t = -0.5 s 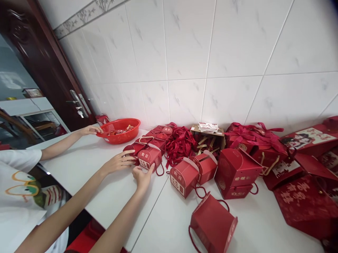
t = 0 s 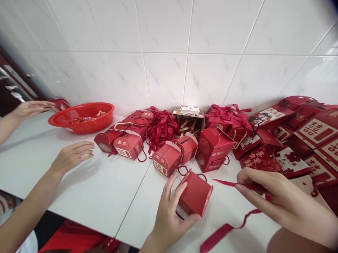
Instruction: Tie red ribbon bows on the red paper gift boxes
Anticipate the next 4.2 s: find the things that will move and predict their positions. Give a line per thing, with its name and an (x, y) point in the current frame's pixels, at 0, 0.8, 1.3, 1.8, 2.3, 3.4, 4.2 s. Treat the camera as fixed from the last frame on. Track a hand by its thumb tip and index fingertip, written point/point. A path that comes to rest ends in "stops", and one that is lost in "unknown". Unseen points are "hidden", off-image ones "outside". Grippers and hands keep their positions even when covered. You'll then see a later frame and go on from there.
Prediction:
red paper gift box with cord handles: (194, 195) (175, 196) (174, 197) (174, 197) (177, 196) (178, 196) (185, 198)
red satin ribbon: (244, 219) (229, 213) (230, 219) (231, 219) (228, 224) hidden (196, 228)
left hand: (196, 215)/(186, 185) (169, 204)/(172, 190) (171, 204)/(176, 192) (171, 204)/(176, 193) (179, 192)/(184, 188) (159, 187)/(158, 186) (162, 196)/(160, 189)
right hand: (239, 191)/(247, 196) (212, 185)/(227, 198) (206, 185)/(223, 195) (205, 186)/(223, 196) (196, 185)/(209, 199) unknown

